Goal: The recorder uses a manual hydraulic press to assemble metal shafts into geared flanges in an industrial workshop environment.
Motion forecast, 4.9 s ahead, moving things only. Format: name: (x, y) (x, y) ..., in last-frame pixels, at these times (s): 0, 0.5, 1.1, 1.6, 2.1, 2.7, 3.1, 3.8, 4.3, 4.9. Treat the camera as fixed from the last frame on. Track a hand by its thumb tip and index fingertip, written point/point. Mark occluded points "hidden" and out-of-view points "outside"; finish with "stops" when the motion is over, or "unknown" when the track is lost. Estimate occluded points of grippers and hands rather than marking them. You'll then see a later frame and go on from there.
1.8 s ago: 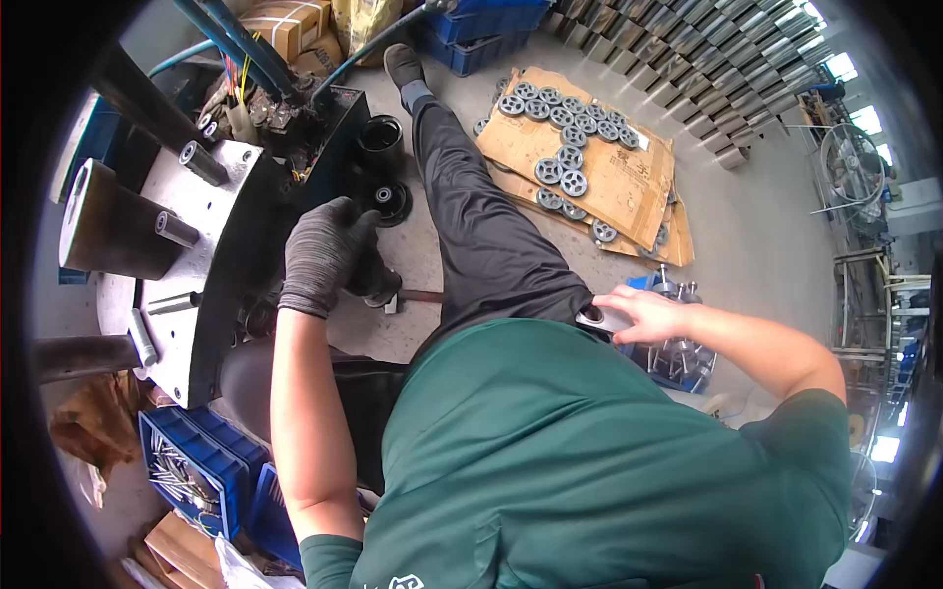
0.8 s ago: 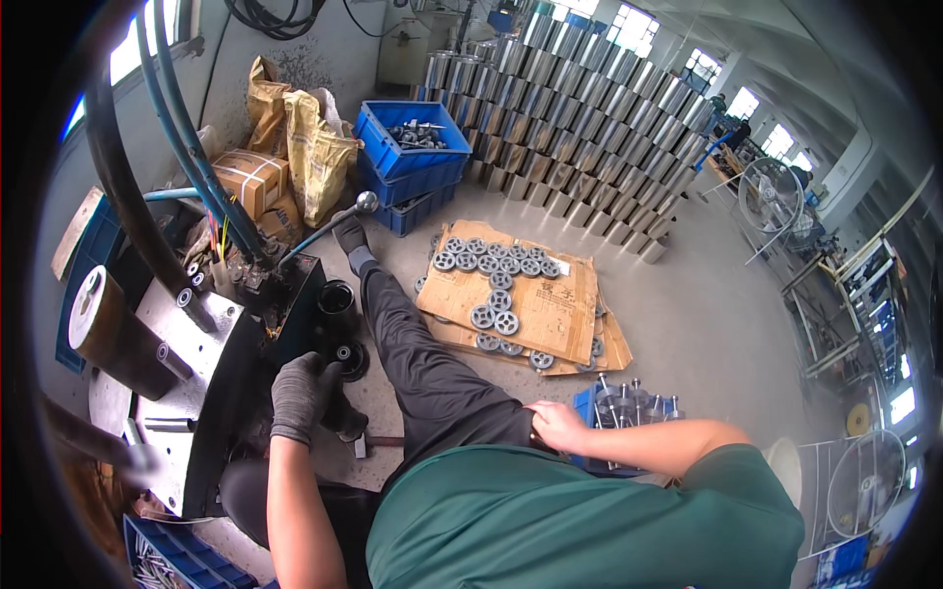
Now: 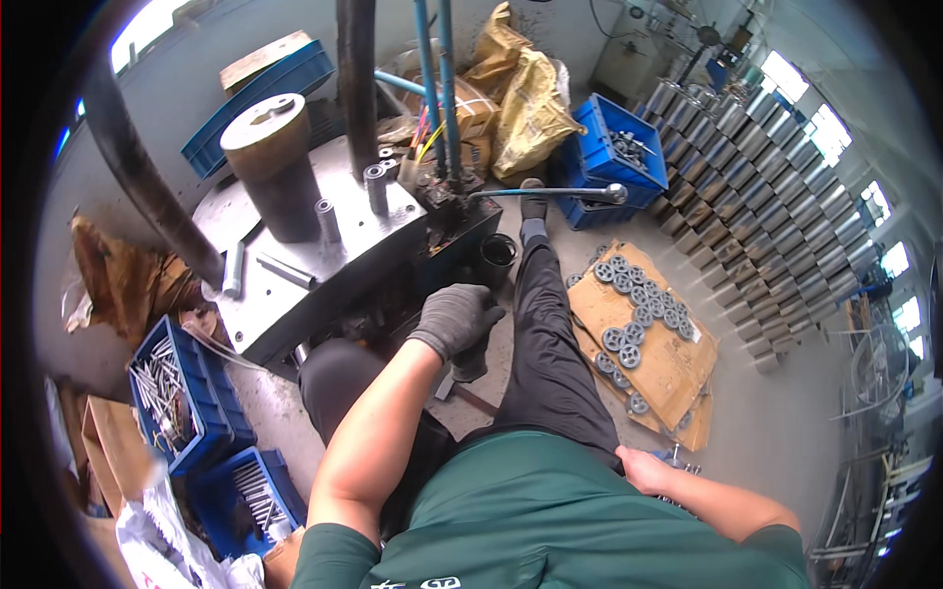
left hand: (502, 311)/(483, 309) (500, 313)/(481, 308) (504, 312)/(484, 309) (495, 300)/(476, 297) (402, 254)/(419, 265) (414, 303)/(403, 303) (422, 304)/(415, 304) (416, 315)/(409, 312) (428, 328)/(415, 320) (443, 324)/(434, 315)
right hand: (611, 489)/(620, 458) (617, 470)/(619, 440) (623, 435)/(630, 414) (629, 438)/(625, 430) (504, 307)/(465, 268) (428, 300)/(431, 299) (424, 302)/(418, 301) (437, 306)/(429, 307) (428, 327)/(417, 318) (420, 303)/(411, 306)

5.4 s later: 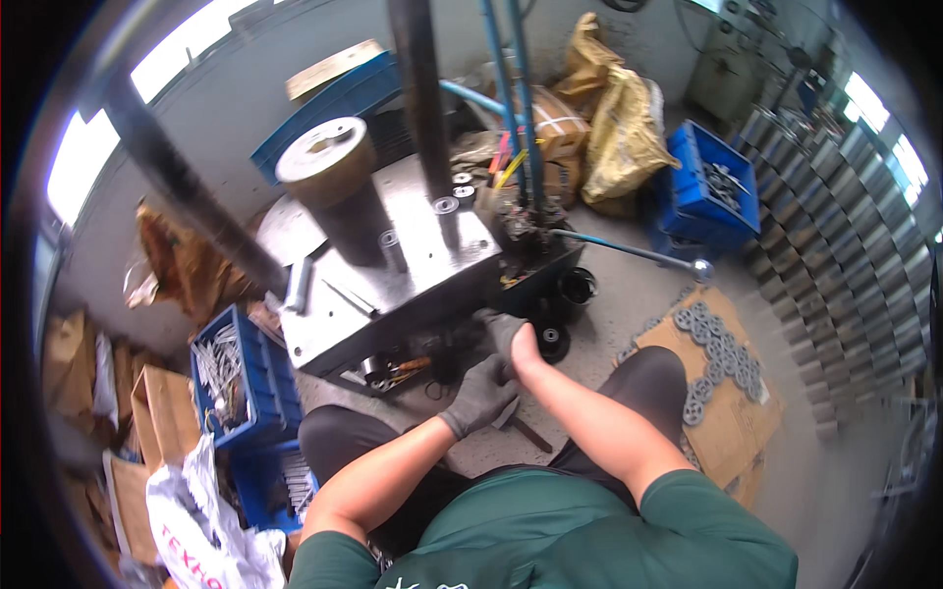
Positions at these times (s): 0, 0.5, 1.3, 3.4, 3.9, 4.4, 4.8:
left hand: (521, 380)/(513, 370) (528, 397)/(525, 388) (488, 377)/(489, 366) (578, 334)/(569, 317) (484, 330)/(476, 322) (499, 364)/(501, 352) (524, 368)/(519, 355)
right hand: (490, 327)/(482, 309) (483, 319)/(483, 317) (448, 386)/(448, 382) (517, 286)/(514, 281) (480, 253)/(477, 258) (500, 247)/(493, 249) (515, 262)/(493, 281)

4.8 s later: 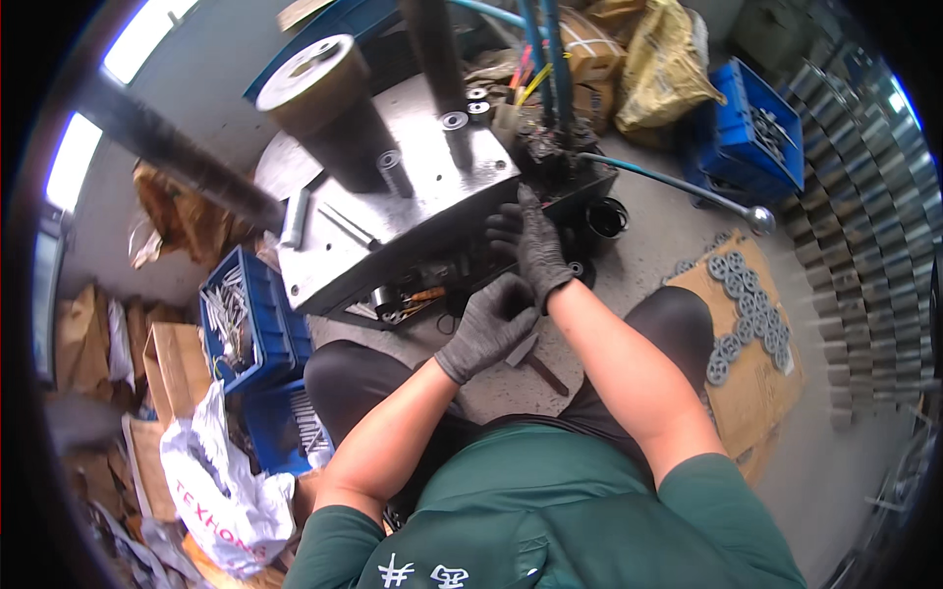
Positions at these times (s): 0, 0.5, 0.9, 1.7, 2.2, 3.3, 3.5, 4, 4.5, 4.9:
left hand: (532, 309)/(526, 295) (466, 245)/(471, 248) (471, 253)/(468, 253) (537, 313)/(535, 293) (544, 328)/(540, 319) (544, 298)/(532, 285) (548, 316)/(542, 300) (519, 309)/(508, 288) (358, 459)/(365, 462) (428, 470)/(424, 474)
right hand: (525, 189)/(500, 210) (480, 245)/(487, 234) (486, 260)/(484, 259) (512, 319)/(501, 301) (484, 325)/(470, 303) (525, 210)/(522, 227) (535, 208)/(518, 237) (534, 241)/(525, 229) (619, 217)/(616, 219) (618, 190)/(629, 185)

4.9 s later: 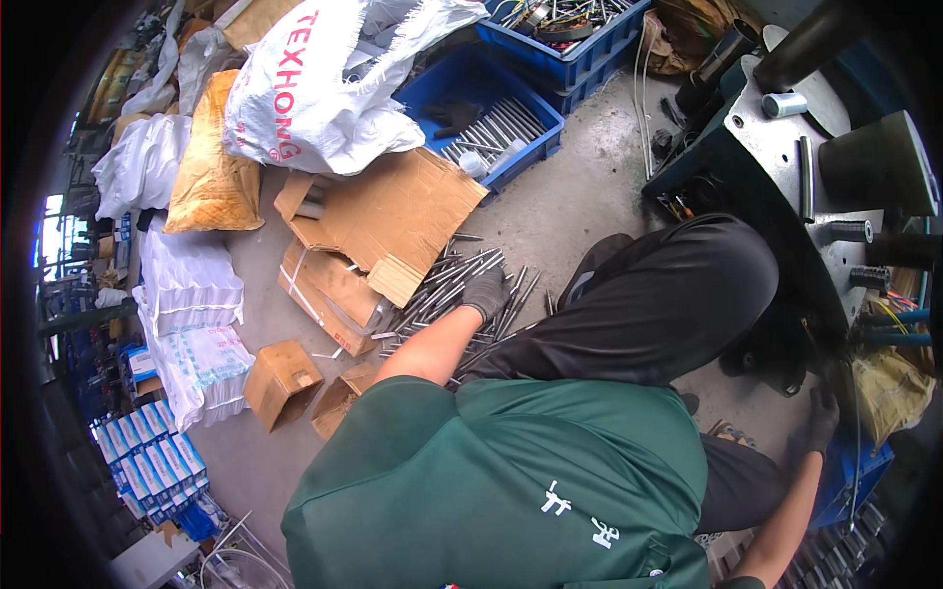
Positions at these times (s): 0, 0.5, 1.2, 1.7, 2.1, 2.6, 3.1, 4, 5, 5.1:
stepped steel shaft: hidden hidden (545, 208) (871, 169) (870, 240) (872, 271) (867, 323) (833, 349) (818, 314) (815, 314)
small ball bearing: hidden hidden hidden hidden hidden (895, 292) (885, 326) hidden hidden hidden
left hand: (510, 283)/(499, 277) (545, 282)/(543, 269) (542, 185)/(545, 173) (873, 213)/(869, 212) (846, 286)/(844, 282) (848, 292)/(838, 294) (840, 324)/(829, 321) (843, 307)/(838, 301) (804, 332)/(823, 330) (799, 331)/(820, 331)
right hand: (818, 389)/(819, 395) (816, 418)/(811, 423) (831, 381)/(827, 376) (866, 299)/(906, 311) (870, 278)/(884, 274) (887, 292)/(895, 288) (895, 334)/(895, 317) (849, 307)/(837, 303) (808, 313)/(806, 300) (803, 311)/(802, 300)

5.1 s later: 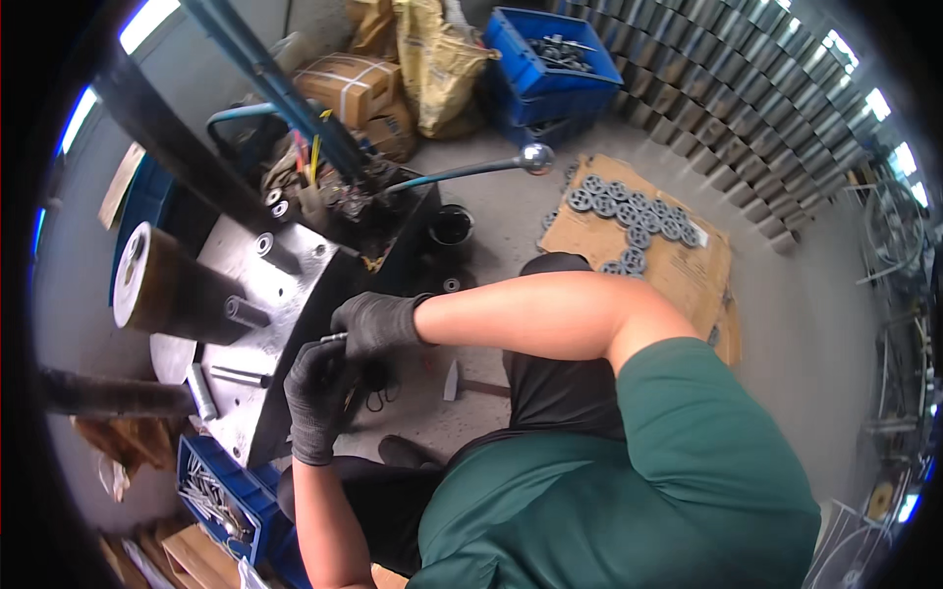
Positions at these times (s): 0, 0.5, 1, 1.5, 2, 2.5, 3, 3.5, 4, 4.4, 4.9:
stepped steel shaft: (336, 339) (571, 228) (626, 342) (647, 302) (654, 286) (642, 291) hidden hidden hidden (683, 305) (663, 248)
grey geared flange: hidden (637, 287) (637, 287) (637, 287) (637, 287) (633, 290) hidden hidden hidden (652, 328) (569, 355)
grey geared flange: hidden (619, 273) (619, 273) (619, 273) (619, 273) (619, 273) (619, 273) hidden hidden hidden (555, 318)
grey geared flange: hidden (639, 260) (639, 260) (639, 260) (639, 260) (639, 260) (639, 260) hidden hidden hidden (533, 259)
slim steel sleeve: (240, 375) (240, 375) (240, 375) (240, 375) (240, 375) (240, 375) (240, 375) (240, 375) (224, 380) (209, 364) (206, 369)
left hand: (355, 369)/(341, 346) (341, 363)/(331, 342) (382, 389)/(375, 377) (376, 397)/(366, 388) (374, 396)/(367, 386) (373, 405)/(365, 394) (394, 390)/(381, 383) (395, 390)/(381, 386) (275, 359)/(253, 347) (245, 374)/(235, 363) (229, 368)/(224, 363)
right hand: (341, 353)/(340, 338) (558, 219)/(565, 220) (614, 329)/(617, 328) (655, 287)/(648, 293) (636, 280)/(637, 278) (624, 291)/(644, 270) (635, 261)/(641, 256) (637, 255)/(651, 249) (689, 301)/(677, 301) (655, 309)/(648, 312) (589, 300)/(570, 276)

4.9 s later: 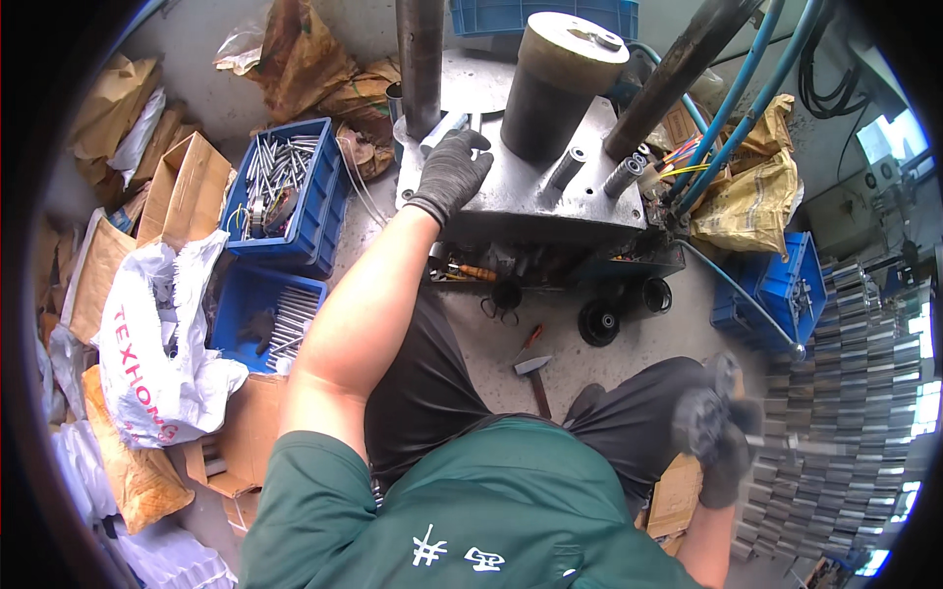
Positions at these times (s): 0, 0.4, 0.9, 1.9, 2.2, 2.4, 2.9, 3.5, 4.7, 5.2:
stepped steel shaft: (778, 443) (711, 273) (662, 237) (684, 320) (582, 230) (528, 230) (478, 229) (478, 199) outside outside
small ball bearing: (793, 443) (720, 274) (669, 234) (694, 322) (580, 221) (527, 220) (477, 218) (477, 189) hidden hidden
grey geared flange: (704, 439) (638, 265) (620, 253) (626, 311) (611, 303) (553, 303) (494, 294) (486, 254) (543, 24) hidden
grey geared flange: (698, 415) (628, 221) (603, 221) stops
grey geared flange: (723, 378) (662, 217) (635, 224) stops
left hand: (488, 158)/(483, 149) (507, 149)/(502, 139) (592, 232)/(604, 215) (607, 256)/(629, 235) (613, 290)/(614, 275) (549, 277)/(555, 274) (496, 264)/(503, 273) (486, 221)/(492, 234) outside (587, 14)/(579, 9)
right hand: (725, 428)/(727, 407) (653, 247)/(663, 239) (616, 243)/(638, 235) (645, 300)/(641, 296) (657, 313)/(655, 269) (648, 347)/(644, 321) (641, 319)/(643, 314) (650, 324)/(638, 318) (640, 324)/(641, 321) (646, 332)/(641, 324)

